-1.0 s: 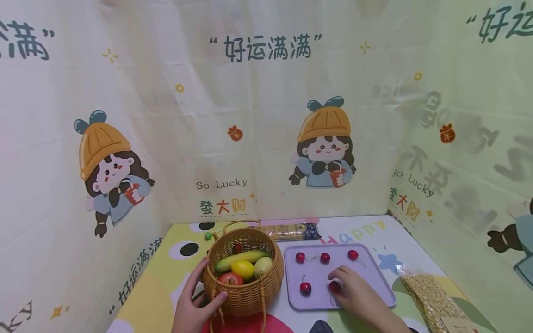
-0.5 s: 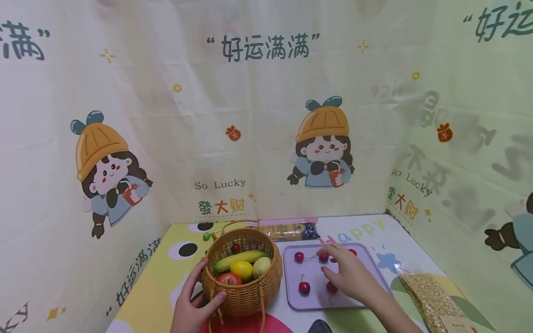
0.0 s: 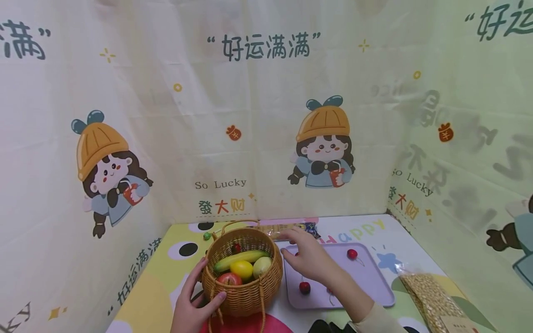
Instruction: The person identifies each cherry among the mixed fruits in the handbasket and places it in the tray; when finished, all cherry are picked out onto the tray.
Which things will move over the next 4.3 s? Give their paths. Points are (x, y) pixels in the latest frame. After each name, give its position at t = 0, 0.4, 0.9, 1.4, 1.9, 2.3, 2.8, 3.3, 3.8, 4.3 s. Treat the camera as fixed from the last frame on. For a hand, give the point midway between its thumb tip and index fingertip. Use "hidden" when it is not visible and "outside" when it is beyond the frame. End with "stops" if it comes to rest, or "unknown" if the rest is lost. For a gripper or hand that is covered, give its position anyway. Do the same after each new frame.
dark red cherry: (236, 248) (236, 248) hidden hidden hidden hidden hidden (243, 249) (266, 252) (304, 260)
right hand: (277, 248) (244, 252) (227, 261) (226, 264) (229, 263) (236, 262) (238, 263) (240, 260) (261, 261) (299, 269)

